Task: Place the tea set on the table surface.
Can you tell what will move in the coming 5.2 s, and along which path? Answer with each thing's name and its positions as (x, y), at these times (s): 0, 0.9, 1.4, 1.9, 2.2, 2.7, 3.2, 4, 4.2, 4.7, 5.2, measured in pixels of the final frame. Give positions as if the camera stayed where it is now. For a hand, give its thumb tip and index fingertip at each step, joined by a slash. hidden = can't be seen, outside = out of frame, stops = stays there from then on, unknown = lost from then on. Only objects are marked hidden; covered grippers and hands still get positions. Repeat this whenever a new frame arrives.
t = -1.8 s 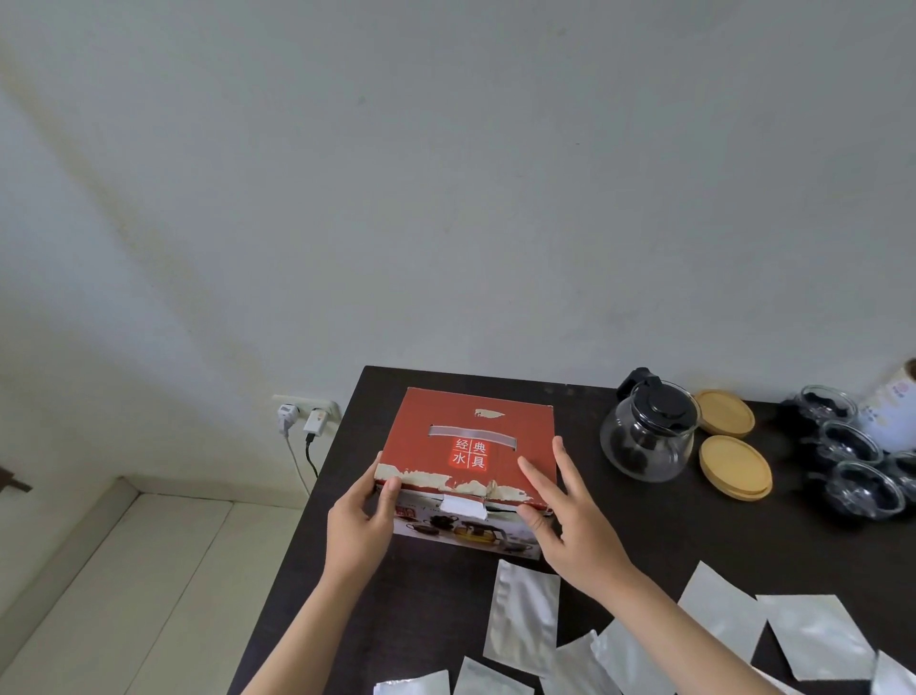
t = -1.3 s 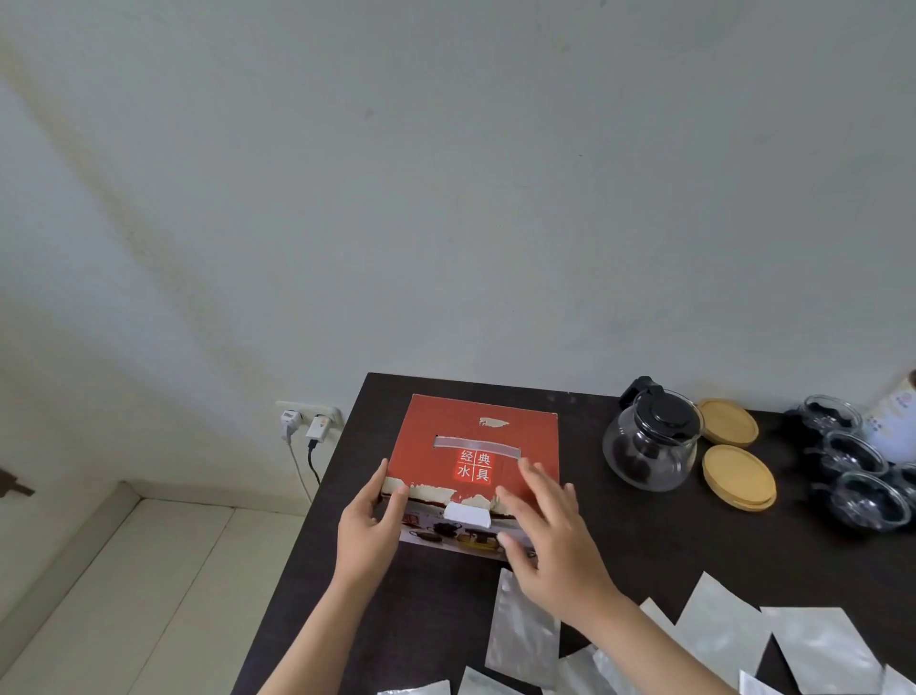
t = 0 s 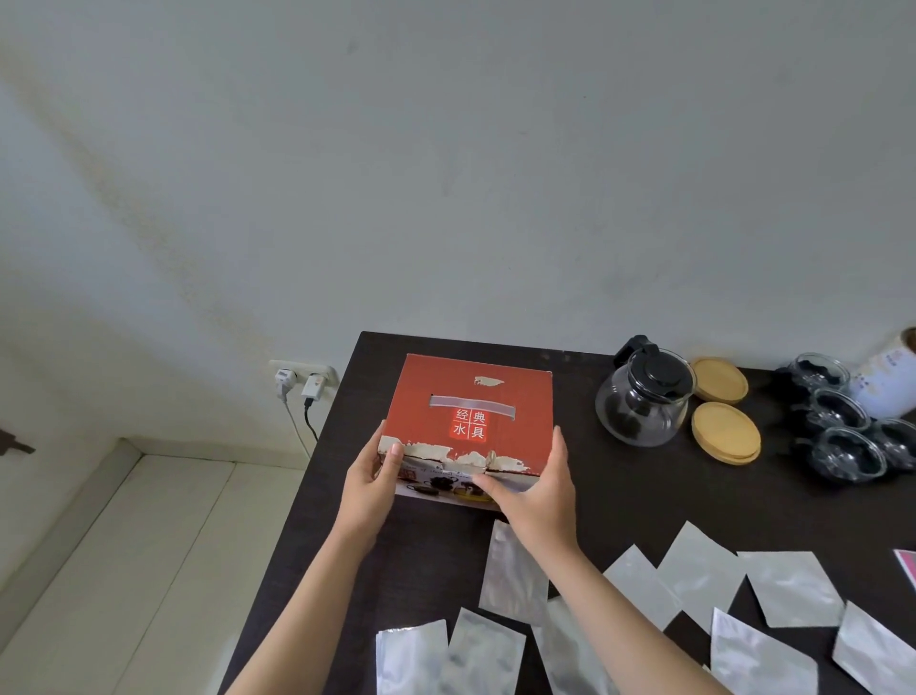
red tea set box: (468, 426) (504, 344) stops
round wooden coaster: (726, 430) (726, 430) (726, 430) (727, 424) (712, 421) (748, 415) (774, 434) (789, 430) stops
round wooden coaster: (719, 378) (719, 378) (719, 378) (719, 378) (719, 378) (719, 378) (719, 378) (709, 376) (700, 376) (697, 370) (735, 379)
left hand: (400, 443)/(392, 415) (455, 348)/(439, 336) (603, 468)/(547, 431) (631, 477)/(572, 442) stops
right hand: (474, 474)/(548, 422) (516, 371)/(570, 329) (634, 474)/(638, 456) (710, 450)/(749, 403) (695, 447)/(722, 408) (744, 454)/(735, 395) (772, 477)/(753, 413) (696, 398)/(726, 361) (688, 398)/(718, 363) (685, 396)/(699, 358) (724, 402)/(734, 371)

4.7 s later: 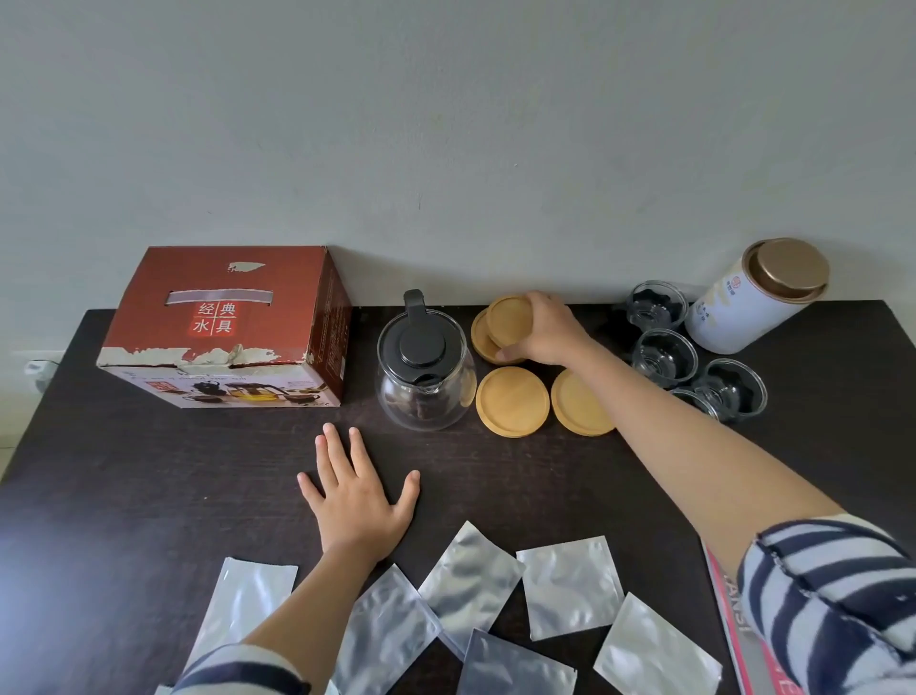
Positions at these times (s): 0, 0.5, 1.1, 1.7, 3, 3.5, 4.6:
round wooden coaster: (511, 321) (561, 325) (565, 328) stops
glass cup with black handle: (654, 308) (654, 308) (654, 308) (647, 306) (504, 325) stops
glass cup with black handle: (663, 357) (663, 357) (663, 357) (663, 357) (663, 357) (654, 358) (576, 320)
right hand: (490, 359)/(522, 300) (546, 355)/(564, 312) (566, 325)/(579, 294) (625, 325)/(665, 295) (543, 357)/(568, 288) (641, 378)/(667, 329) (594, 372)/(615, 312)

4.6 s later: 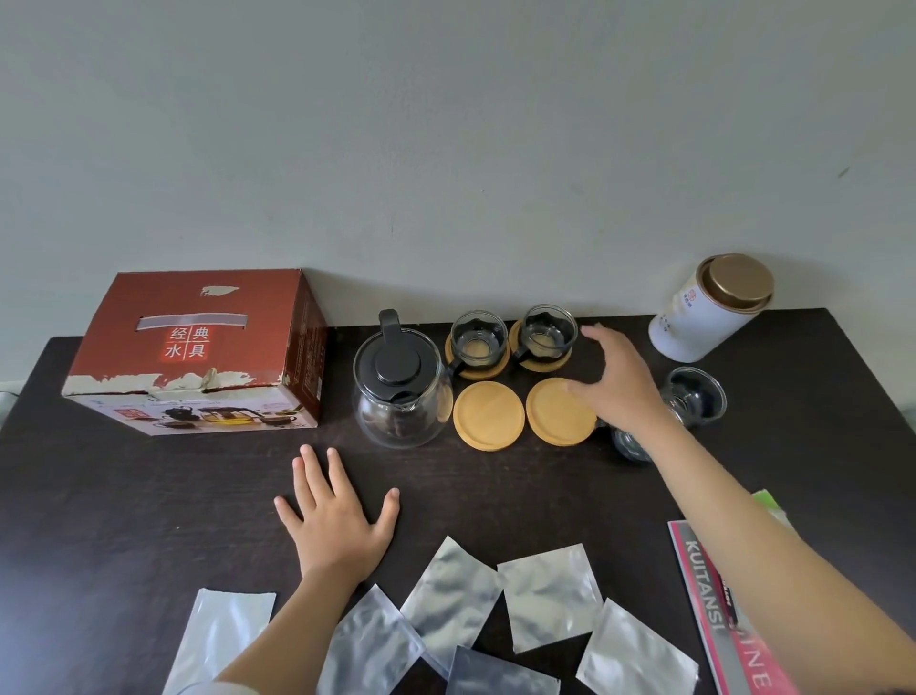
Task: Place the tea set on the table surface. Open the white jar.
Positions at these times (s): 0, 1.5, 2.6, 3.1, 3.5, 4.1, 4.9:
glass cup with black handle: (634, 440) (501, 406) stops
glass cup with black handle: (693, 396) (693, 396) (665, 395) (579, 402) (567, 402) (562, 393) (562, 393)
left hand: (392, 489)/(331, 454) (392, 488)/(330, 453) (391, 489)/(331, 454) (393, 490)/(331, 454) (393, 488)/(331, 453) (392, 487)/(327, 453) (745, 350)/(662, 293)
right hand: (565, 384)/(583, 326) (485, 426)/(522, 366) (635, 390)/(682, 373) (555, 417)/(588, 373) (544, 416)/(579, 364) (588, 414)/(628, 355) (712, 282)/(748, 243)

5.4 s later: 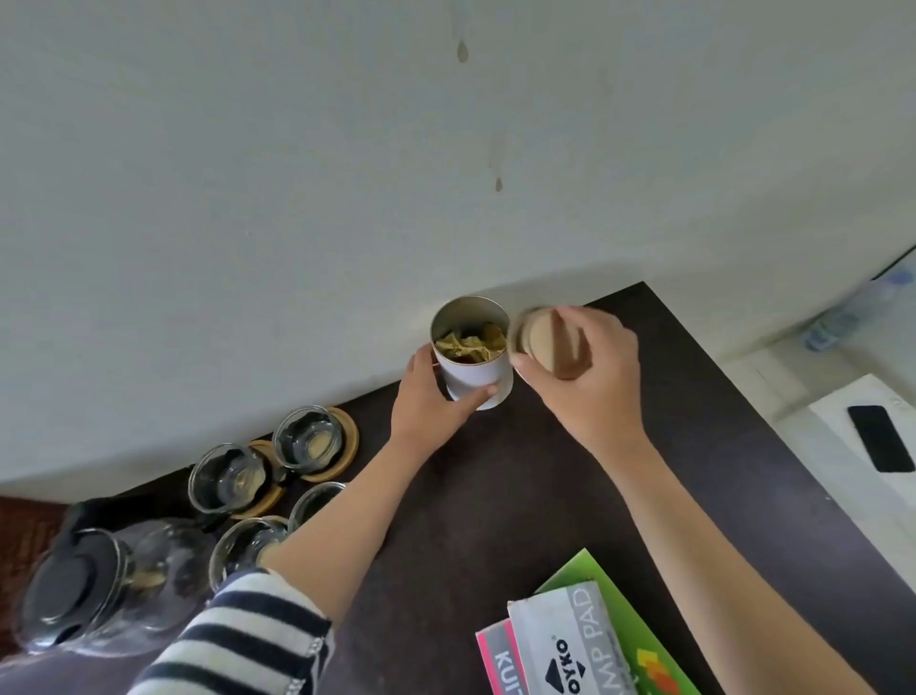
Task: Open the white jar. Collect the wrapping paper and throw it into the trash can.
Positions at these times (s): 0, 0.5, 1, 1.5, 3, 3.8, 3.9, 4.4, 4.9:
gold jar lid: (548, 344) (506, 459) stops
left hand: (496, 383)/(447, 340) (494, 385)/(443, 341) (479, 398)/(412, 356) (361, 601)/(328, 566) outside outside outside outside outside
right hand: (516, 358)/(556, 316) (482, 491)/(508, 425) (485, 494)/(515, 427) (425, 635)/(437, 569) outside outside outside outside outside

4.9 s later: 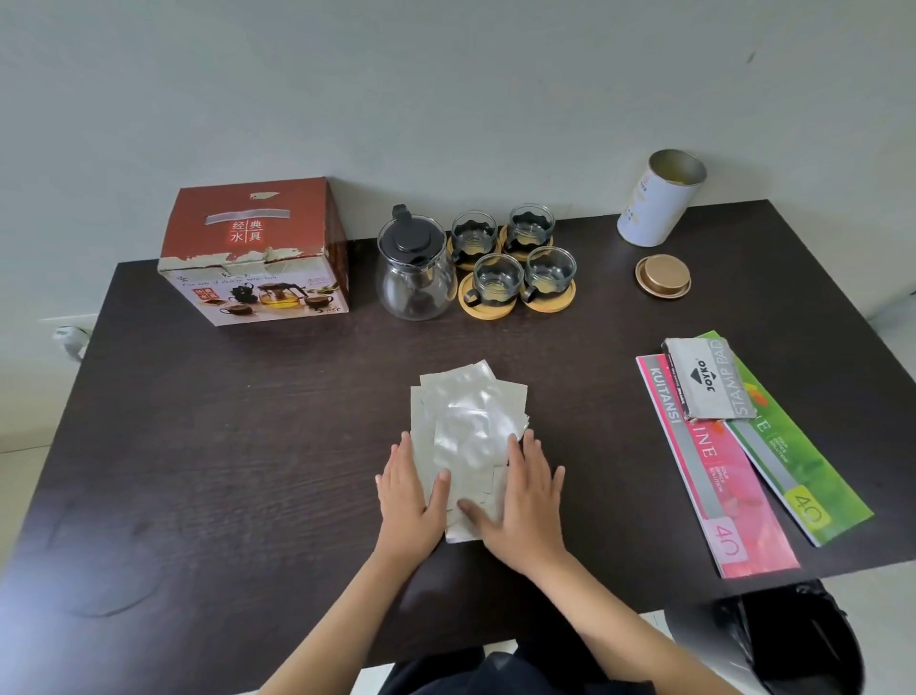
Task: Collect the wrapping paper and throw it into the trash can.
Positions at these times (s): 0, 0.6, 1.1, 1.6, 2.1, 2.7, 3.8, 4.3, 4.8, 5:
bunch of silver foil wrappers: (468, 441) (459, 439) (459, 450) (458, 461) (453, 473) (454, 497) (497, 544) (465, 505) (557, 502) (678, 540)
left hand: (446, 469)/(407, 432) (486, 525)/(420, 450) (475, 509)/(417, 450) (487, 526)/(417, 451) (485, 530)/(411, 437) (415, 505)/(423, 499) (501, 593)/(497, 579) (452, 528)/(426, 518) (549, 522)/(548, 507) (670, 553)/(669, 531)
right hand: (458, 497)/(515, 433) (458, 465)/(493, 415) (425, 398)/(439, 358) (467, 447)/(496, 405) (446, 499)/(475, 459) (459, 510)/(520, 467) (554, 577)/(558, 556) (495, 517)/(512, 493) (588, 510)/(605, 499) (719, 561)/(731, 556)

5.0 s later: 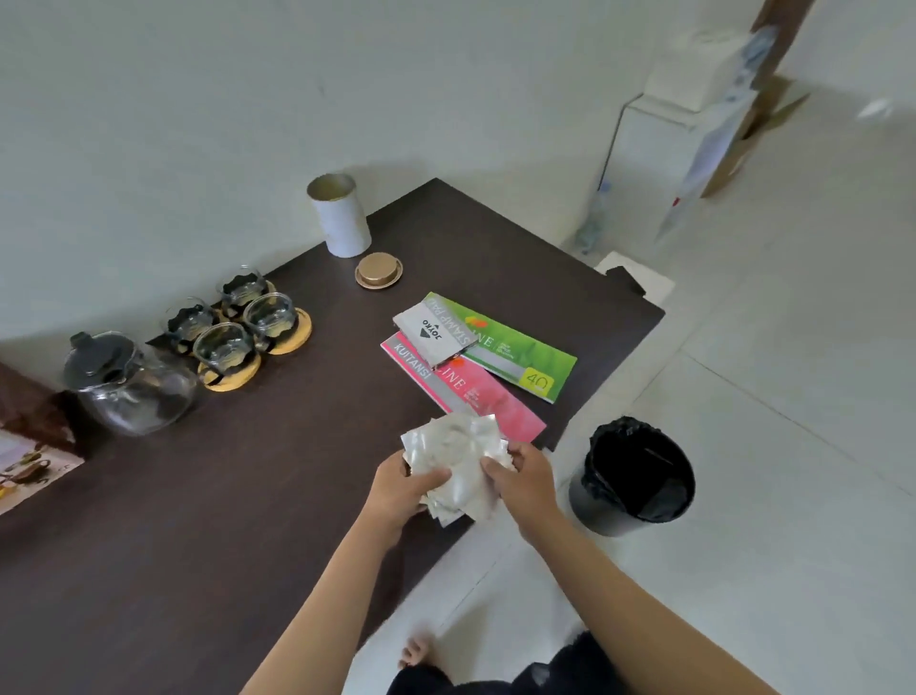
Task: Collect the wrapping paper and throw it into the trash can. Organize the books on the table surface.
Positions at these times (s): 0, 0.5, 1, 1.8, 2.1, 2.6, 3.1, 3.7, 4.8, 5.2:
bunch of silver foil wrappers: (457, 463) (713, 471) (689, 460) (727, 426) hidden hidden hidden hidden hidden hidden
pink receipt book: (465, 390) (465, 390) (465, 390) (465, 390) (465, 390) (476, 409) (480, 413) hidden hidden (453, 399)
green receipt book: (505, 351) (505, 351) (505, 351) (505, 351) (505, 351) (506, 359) (472, 398) (477, 402) (471, 393) (472, 391)
left hand: (447, 477)/(443, 461) (680, 483)/(669, 478) (668, 460)/(639, 453) (601, 376)/(598, 371) (490, 377)/(464, 374) (442, 343)/(409, 366) (435, 350)/(400, 358) (434, 358)/(414, 377) (522, 460)/(471, 419) (516, 456)/(486, 433)
right hand: (486, 459)/(492, 449) (730, 488)/(731, 484) (696, 483)/(701, 486) (659, 360)/(649, 356) (552, 337)/(549, 326) (478, 315)/(484, 309) (454, 331)/(459, 331) (445, 332)/(453, 336) (534, 447)/(503, 399) (529, 442)/(508, 405)

